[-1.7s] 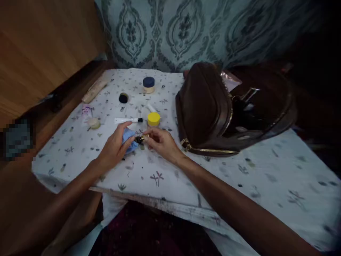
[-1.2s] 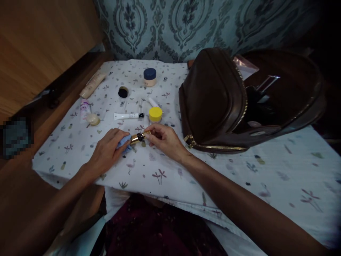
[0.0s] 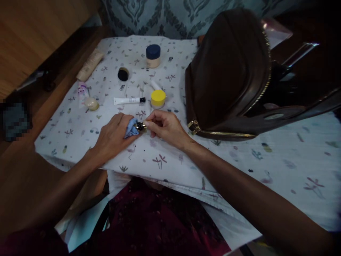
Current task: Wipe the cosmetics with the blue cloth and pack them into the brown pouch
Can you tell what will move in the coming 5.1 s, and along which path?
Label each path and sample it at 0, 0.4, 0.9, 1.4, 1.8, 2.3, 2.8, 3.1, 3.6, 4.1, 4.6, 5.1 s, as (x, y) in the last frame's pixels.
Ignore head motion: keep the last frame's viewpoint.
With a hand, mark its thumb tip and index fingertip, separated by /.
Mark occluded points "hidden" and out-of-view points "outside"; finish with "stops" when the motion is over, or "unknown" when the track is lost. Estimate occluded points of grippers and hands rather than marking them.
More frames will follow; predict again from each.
blue cloth: (131, 128) (129, 125) (137, 125) (135, 125) (136, 128) (136, 129) (136, 126) (134, 124) (132, 122) (137, 118) (221, 136) hidden
foundation bottle with gold cap: (140, 127) (140, 124) (146, 120) (144, 120) (143, 124) (145, 125) (148, 118) (148, 117) (153, 118) (151, 123) hidden hidden
left hand: (138, 134)/(133, 123) (136, 131)/(134, 126) (141, 128)/(141, 119) (140, 129)/(140, 120) (141, 130)/(141, 122) (141, 130)/(142, 120) (141, 130)/(143, 116) (139, 127)/(140, 118) (139, 125)/(137, 114) (146, 109)/(142, 119) (228, 132)/(259, 104) (240, 138)/(296, 116)
right hand: (139, 124)/(147, 126) (141, 124)/(143, 121) (145, 113)/(152, 121) (149, 120)/(142, 117) (145, 118)/(153, 125) (146, 121)/(150, 125) (147, 115)/(147, 114) (148, 119)/(145, 114) (143, 121)/(151, 120) (138, 129)/(145, 124) unknown

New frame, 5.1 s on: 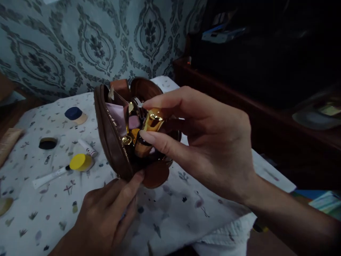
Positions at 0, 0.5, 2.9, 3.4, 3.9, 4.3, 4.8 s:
blue cloth: hidden hidden (121, 194) (121, 193) (92, 195) (61, 197) (59, 182)
foundation bottle with gold cap: (149, 132) (141, 135) hidden hidden hidden hidden hidden
white tube with black cap: (52, 176) (52, 176) (52, 176) (52, 176) (52, 176) (52, 176) (60, 174)
left hand: (132, 196)/(146, 168) (127, 195)/(144, 170) (130, 196)/(143, 179) (128, 197)/(139, 172) (127, 195)/(137, 171) (75, 183)/(82, 167) (73, 149)/(81, 142)
right hand: (141, 132)/(143, 115) (134, 132)/(139, 144) (136, 158)/(144, 176) (136, 157)/(138, 168) (131, 151)/(135, 162) (129, 149)/(120, 155) (101, 220)/(108, 230)

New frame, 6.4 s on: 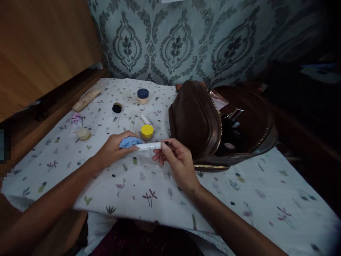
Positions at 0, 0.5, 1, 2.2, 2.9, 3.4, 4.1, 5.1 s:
blue cloth: (129, 142) (129, 136) (139, 149) (143, 151) (144, 149) (133, 148) (131, 150) (219, 176)
white tube with black cap: (150, 146) (148, 147) (151, 147) (151, 151) (152, 150) (144, 151) (150, 155) outside
left hand: (139, 147)/(138, 142) (136, 141)/(135, 130) (143, 151)/(144, 142) (142, 150)/(148, 146) (142, 151)/(149, 145) (137, 148)/(138, 141) (143, 151)/(140, 151) (207, 176)/(245, 160)
right hand: (161, 142)/(159, 147) (156, 147)/(156, 146) (157, 145)/(158, 147) (153, 148)/(159, 156) (150, 152)/(159, 155) (153, 151)/(158, 152) (159, 153)/(164, 154) outside

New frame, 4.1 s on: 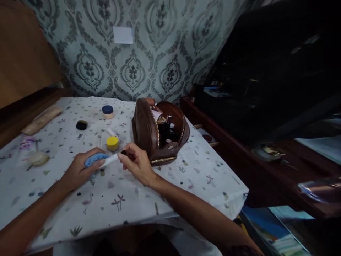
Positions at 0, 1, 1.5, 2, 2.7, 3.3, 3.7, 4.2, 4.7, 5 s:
blue cloth: (95, 159) (159, 162) (159, 160) (160, 160) (152, 165) (108, 134) (92, 139) (71, 165) (100, 161) (83, 157)
white tube with black cap: (111, 159) (194, 132) hidden hidden (172, 132) hidden hidden hidden hidden hidden
white cosmetic stick with red markings: (112, 133) (112, 133) (112, 133) (112, 133) (112, 133) (115, 136) (104, 137) (93, 160) (106, 162) (97, 161)
left hand: (105, 158)/(105, 159) (155, 165)/(171, 147) (153, 166)/(170, 147) (154, 164)/(172, 146) (149, 167)/(162, 154) (106, 135)/(116, 131) (97, 142)/(95, 141) (80, 166)/(84, 163) (102, 166)/(100, 159) (84, 160)/(83, 159)
right hand: (116, 155)/(123, 156) (203, 128)/(204, 121) unknown

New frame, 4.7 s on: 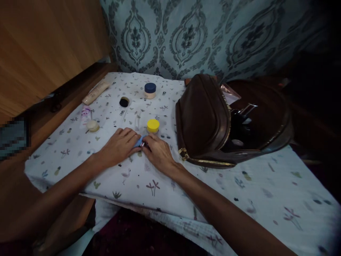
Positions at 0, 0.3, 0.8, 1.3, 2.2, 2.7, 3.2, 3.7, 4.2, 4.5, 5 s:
blue cloth: (140, 142) (125, 134) (127, 133) (125, 142) (126, 142) (127, 140) (128, 133) (133, 138) (143, 135) (131, 129) (150, 150)
white cosmetic stick with red markings: (143, 144) (136, 141) (138, 141) (139, 142) (141, 142) (140, 145) (137, 146) (139, 143) (154, 133) (147, 139) (143, 139)
left hand: (141, 148)/(139, 140) (126, 138)/(124, 136) (131, 140)/(133, 134) (134, 144)/(134, 140) (135, 145)/(135, 139) (134, 144)/(134, 138) (133, 140)/(134, 122) (138, 120)/(141, 134) (147, 131)/(147, 130) (136, 120)/(135, 127) unknown
right hand: (143, 146)/(142, 144) (143, 146)/(142, 144) (143, 145)/(141, 143) (142, 143)/(141, 141) (140, 144)/(145, 144) (143, 140)/(151, 153) (134, 156)/(141, 156) (137, 157)/(142, 154) (148, 141)/(149, 135) (149, 139)/(149, 136) (149, 143)/(145, 136)

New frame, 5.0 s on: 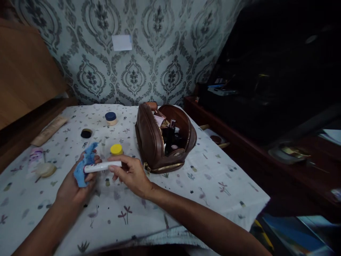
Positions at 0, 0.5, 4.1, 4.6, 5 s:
blue cloth: (110, 175) (135, 195) hidden hidden (169, 125)
white cosmetic stick with red markings: (103, 166) (139, 185) hidden (174, 144) (174, 144)
right hand: (106, 169)/(105, 163) (147, 196)/(142, 182) unknown

